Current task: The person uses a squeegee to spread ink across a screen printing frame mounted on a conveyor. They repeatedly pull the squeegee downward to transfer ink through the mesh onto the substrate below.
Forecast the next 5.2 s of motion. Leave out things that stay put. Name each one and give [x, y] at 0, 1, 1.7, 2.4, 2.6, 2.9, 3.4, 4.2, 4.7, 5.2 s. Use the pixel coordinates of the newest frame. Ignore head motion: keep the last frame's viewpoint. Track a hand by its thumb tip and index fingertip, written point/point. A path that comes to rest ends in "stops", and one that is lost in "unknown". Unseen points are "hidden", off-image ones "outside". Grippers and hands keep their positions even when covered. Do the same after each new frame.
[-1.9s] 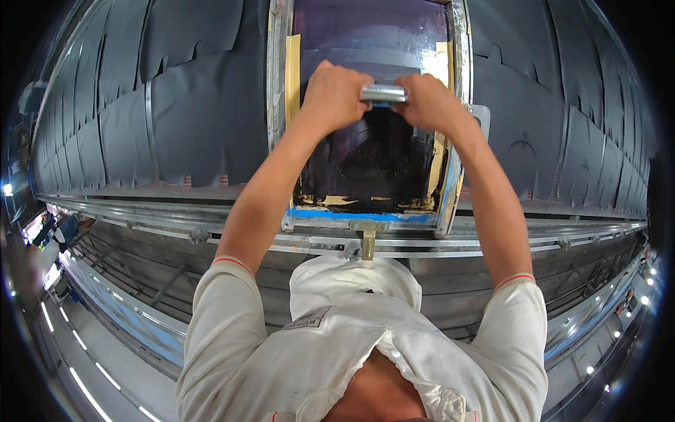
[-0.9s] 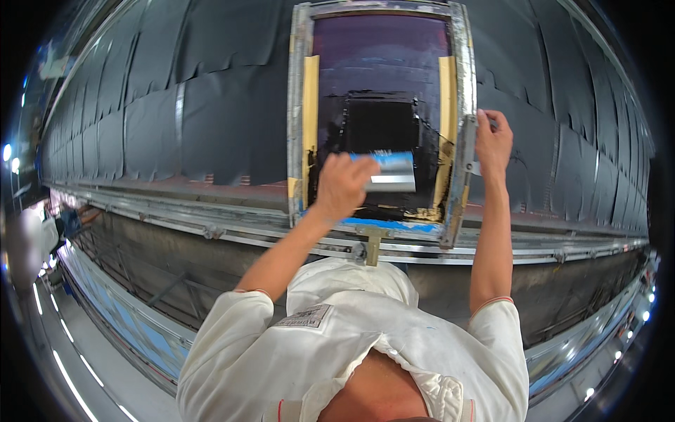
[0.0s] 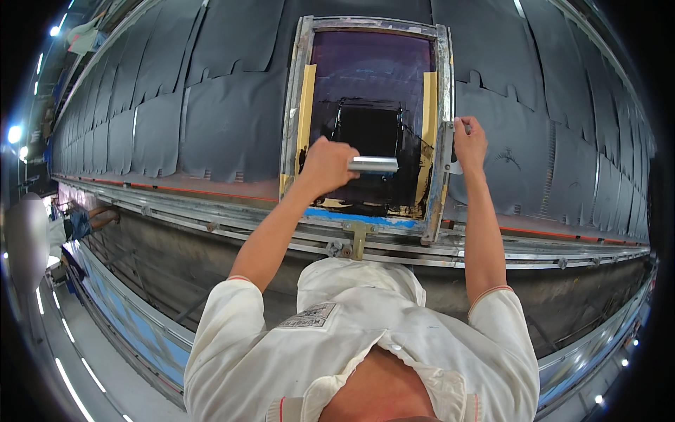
metal-handled squeegee with blue blade: [365, 165] [365, 171] [372, 100] [368, 122] [369, 102] [358, 192] [353, 179] [373, 86] [368, 157] [375, 90]
left hand: [356, 173]/[351, 164] [357, 175]/[353, 170] [366, 113]/[362, 104] [359, 131]/[355, 122] [361, 114]/[362, 105] [344, 196]/[357, 184] [340, 180]/[349, 169] [361, 98]/[360, 89] [357, 160]/[356, 152] [365, 100]/[363, 92]
right hand: [454, 117]/[457, 119] [381, 177]/[385, 169] [388, 112]/[393, 105] [461, 119]/[469, 120] [455, 123]/[457, 128] [466, 113]/[465, 118] [458, 113]/[456, 116] [385, 100]/[390, 90] [381, 165]/[385, 156] [392, 104]/[396, 98]

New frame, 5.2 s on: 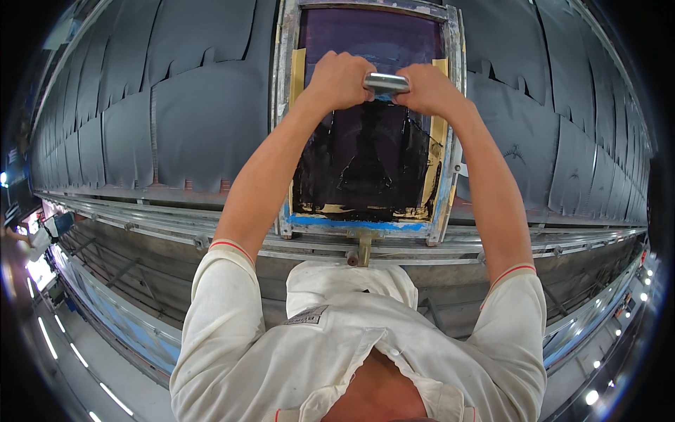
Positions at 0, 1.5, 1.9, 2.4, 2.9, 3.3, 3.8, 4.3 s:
metal-handled squeegee with blue blade: [379, 83] [364, 198] [333, 177] [346, 141] [354, 78] [349, 167] [358, 76] [348, 164]
metal screen printing frame with purple mesh: [368, 113] [372, 113] [340, 110] [347, 111] stops
left hand: [368, 95]/[366, 85] [340, 200]/[359, 188] [317, 178]/[327, 168] [339, 155]/[336, 140] [344, 91]/[340, 79] [337, 167]/[338, 161] [346, 89]/[345, 76] [335, 167]/[336, 160]
right hand: [398, 99]/[402, 91] [481, 105]/[479, 111] [444, 102]/[442, 108] [439, 105]/[445, 104] [371, 92]/[375, 84] [367, 174]/[367, 164] [375, 92]/[379, 84] [362, 175]/[363, 162]

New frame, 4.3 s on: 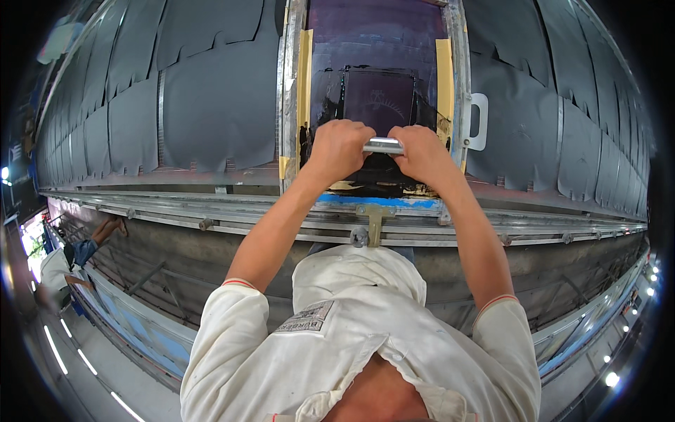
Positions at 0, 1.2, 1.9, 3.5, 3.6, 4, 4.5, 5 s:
metal-handled squeegee with blue blade: [379, 146] [369, 182] [373, 175] [317, 128] [310, 131] [281, 153] [269, 138] [321, 169]
metal screen printing frame with purple mesh: [374, 91] [377, 89] [374, 88] [367, 86] [365, 85] [365, 91] [360, 88] [364, 93]
left hand: [365, 148]/[367, 141] [351, 196]/[368, 178] [352, 183]/[364, 172] [324, 153]/[313, 146] [317, 153]/[305, 148] [293, 165]/[281, 166] [279, 153]/[264, 150] [334, 175]/[323, 168]
right hand: [393, 157]/[393, 143] [484, 83]/[482, 82] [486, 88]/[481, 86] [474, 81]/[473, 77] [473, 80]/[473, 76] [467, 82]/[466, 77] [468, 83]/[464, 80] [469, 84]/[465, 82]

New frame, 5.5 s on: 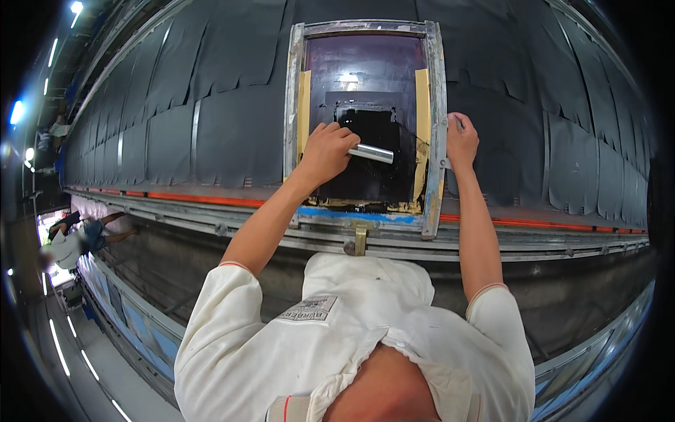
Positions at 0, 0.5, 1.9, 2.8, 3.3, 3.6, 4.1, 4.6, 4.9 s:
metal-handled squeegee with blue blade: [361, 151] [371, 127] [372, 103] [366, 107] [361, 190] [362, 178] [368, 174] [368, 179] [375, 180]
metal screen printing frame with purple mesh: [365, 122] [362, 121] [362, 121] [366, 128] [370, 121] [367, 121] [430, 119] [459, 113] [471, 108]
left hand: [347, 151]/[355, 142] [356, 132]/[358, 119] [362, 113]/[364, 101] [353, 112]/[355, 104] [347, 199]/[358, 185] [344, 187]/[352, 173] [374, 183]/[376, 172] [369, 193]/[373, 187] [376, 193]/[376, 193]
right hand: [451, 115]/[451, 114] [408, 117]/[412, 105] [387, 111]/[389, 106] [451, 112]/[453, 122] [460, 103]/[462, 106] [453, 110]/[451, 112] [507, 120]/[506, 124] [511, 117]/[512, 123] [515, 119]/[517, 125]

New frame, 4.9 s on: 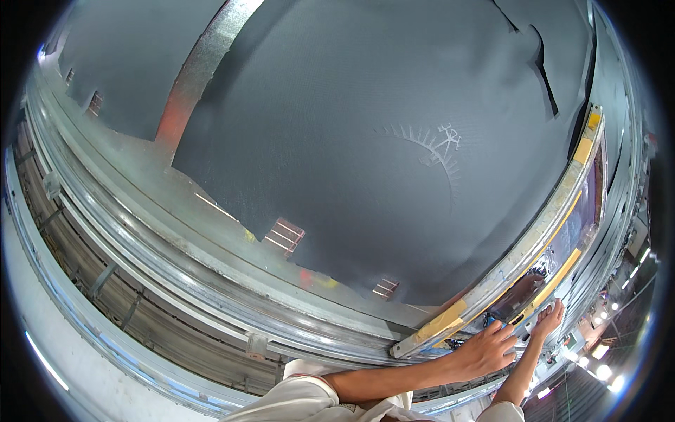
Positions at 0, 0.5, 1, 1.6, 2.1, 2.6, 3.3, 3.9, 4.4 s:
metal-handled squeegee with blue blade: [500, 333] [497, 338] [505, 325] [556, 261] [514, 295] [551, 264] [493, 318] [523, 298] [398, 283]
metal screen printing frame with purple mesh: [548, 261] [532, 257] [512, 228] [526, 256] [526, 256] [526, 256] [526, 256] [513, 232] [449, 156]
left hand: [502, 359]/[500, 355] [497, 358]/[495, 355] [490, 324]/[510, 319] [544, 261]/[554, 251] [510, 295]/[516, 294] [544, 266]/[551, 261] [487, 318]/[491, 318] [511, 295]/[527, 296] [373, 270]/[412, 268]
right hand: [559, 300]/[556, 302] [554, 302]/[553, 298] [555, 285]/[550, 282] [554, 282]/[559, 266] [514, 302]/[520, 296] [547, 276]/[551, 268] [487, 327]/[500, 313] [556, 286]/[551, 283] [545, 239]/[535, 234]

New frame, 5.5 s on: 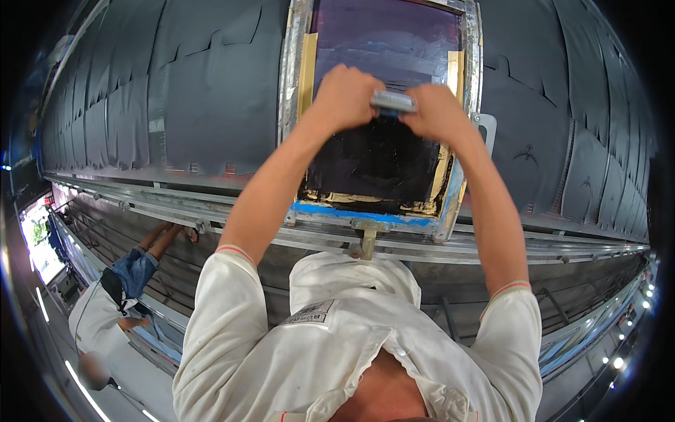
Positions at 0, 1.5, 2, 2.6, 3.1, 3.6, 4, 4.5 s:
metal-handled squeegee with blue blade: [385, 101] [379, 166] [383, 117] [210, 161] [215, 110] [224, 77] [210, 74] [222, 124]
metal screen printing frame with purple mesh: [381, 105] [381, 105] [381, 101] [217, 100] [231, 98] stops
left hand: [372, 109]/[371, 100] [359, 170]/[361, 164] [359, 123]/[376, 113] [205, 163]/[206, 156] [207, 120]/[205, 111] [213, 88]/[209, 78] [215, 85]/[214, 75] [214, 130]/[213, 125]
right hand: [405, 119]/[410, 111] [430, 128]/[444, 110] [485, 105]/[485, 108] [293, 72]/[301, 73] [269, 65]/[277, 57] unknown

